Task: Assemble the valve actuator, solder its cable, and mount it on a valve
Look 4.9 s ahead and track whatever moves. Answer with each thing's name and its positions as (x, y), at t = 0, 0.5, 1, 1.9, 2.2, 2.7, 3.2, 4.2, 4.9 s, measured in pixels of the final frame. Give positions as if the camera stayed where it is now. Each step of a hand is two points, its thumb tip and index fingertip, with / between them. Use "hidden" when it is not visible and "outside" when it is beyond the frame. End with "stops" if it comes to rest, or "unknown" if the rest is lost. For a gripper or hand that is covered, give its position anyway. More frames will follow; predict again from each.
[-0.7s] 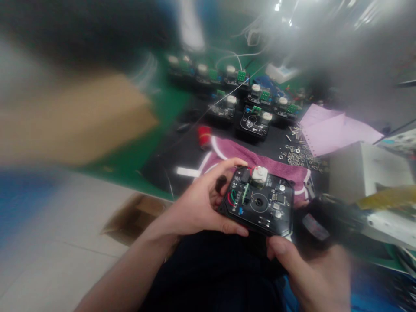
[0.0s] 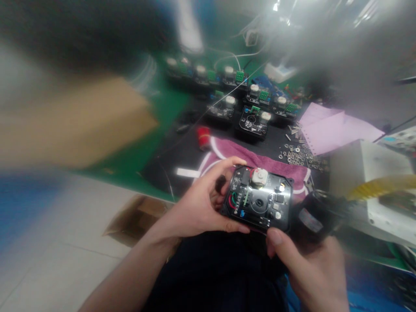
black actuator with circuit board: (258, 200) (259, 198) (258, 186) (260, 189) (261, 190) (261, 189) (265, 192) stops
black electric screwdriver: (311, 223) (307, 216) (299, 202) (298, 206) (298, 205) (298, 206) (352, 245) (341, 246) (363, 265)
small black shaft coupling: (220, 183) (221, 183) (216, 177) (207, 169) (206, 167) (206, 163) (219, 184) (278, 278) (274, 279)
left hand: (250, 237)/(246, 166) (256, 234)/(248, 166) (227, 170)/(230, 154) (211, 157)/(223, 153) (225, 169)/(222, 156) (219, 165)/(220, 155) (213, 172)/(223, 163) (281, 279)/(314, 208) (279, 275)/(301, 202)
right hand: (267, 224)/(278, 210) (269, 219)/(277, 211) (272, 202)/(278, 217) (273, 205)/(276, 218) (273, 205)/(278, 213) (272, 207)/(277, 212) (305, 227)/(306, 228) (279, 238)/(285, 221) (291, 246)/(313, 227)

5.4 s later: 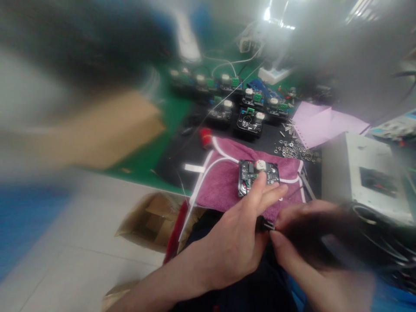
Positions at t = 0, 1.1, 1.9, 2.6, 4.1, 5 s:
black electric screwdriver: (335, 240) (334, 248) (349, 232) (351, 225) (366, 231) (367, 230)
small black shaft coupling: (263, 224) (268, 227) (267, 187) (256, 183) (261, 171) (268, 181)
left hand: (262, 229)/(268, 172) (271, 236)/(278, 186) (274, 195)/(274, 185) (268, 188)/(268, 178) (258, 170)/(256, 162) (261, 183)/(276, 180)
right hand: (273, 224)/(293, 222) (275, 232)/(295, 223) (292, 217)/(315, 209) (299, 207)/(316, 203) (316, 214)/(328, 210) (315, 213)/(327, 212)

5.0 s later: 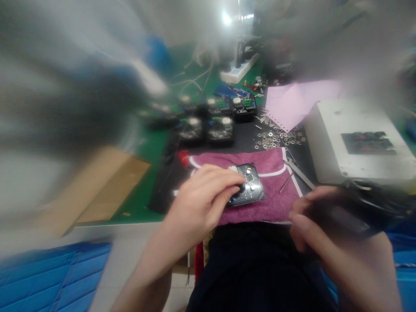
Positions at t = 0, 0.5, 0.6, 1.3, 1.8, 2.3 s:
left hand: (234, 191)/(246, 184) (235, 193)/(247, 184) (235, 192)/(248, 184) (240, 193)/(247, 186) stops

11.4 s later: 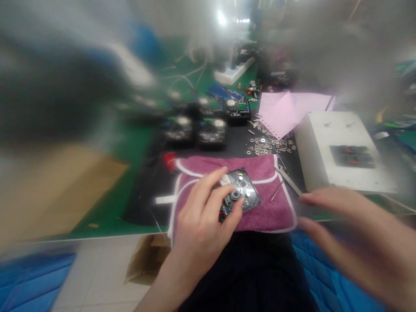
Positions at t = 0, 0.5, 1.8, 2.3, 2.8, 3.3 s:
small black shaft coupling: (235, 196) (232, 198) (234, 198) (234, 195) (240, 181) (239, 170)
left hand: (234, 202)/(235, 191) (232, 202)/(234, 192) (234, 203)/(236, 194) (239, 214)/(229, 187) (238, 211)/(214, 169) (272, 240)/(195, 171)
right hand: (294, 226)/(292, 199) (232, 216)/(233, 173) (234, 215)/(235, 174) (232, 218)/(237, 171) (247, 210)/(260, 163) (231, 256)/(239, 192)

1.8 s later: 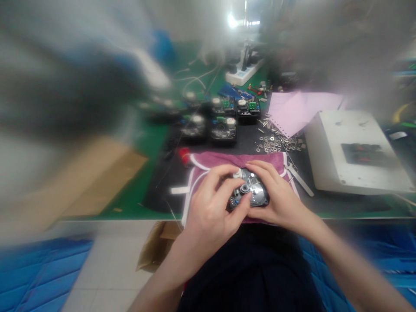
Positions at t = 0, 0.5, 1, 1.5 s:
small black shaft coupling: (244, 189) (244, 187) (250, 174) (253, 158)
left hand: (244, 194)/(246, 185) (249, 205)/(240, 179) (248, 202)/(227, 161) (283, 212)/(216, 156)
right hand: (243, 207)/(246, 168) (241, 209)/(247, 165) (256, 200)/(269, 158) (243, 234)/(250, 181)

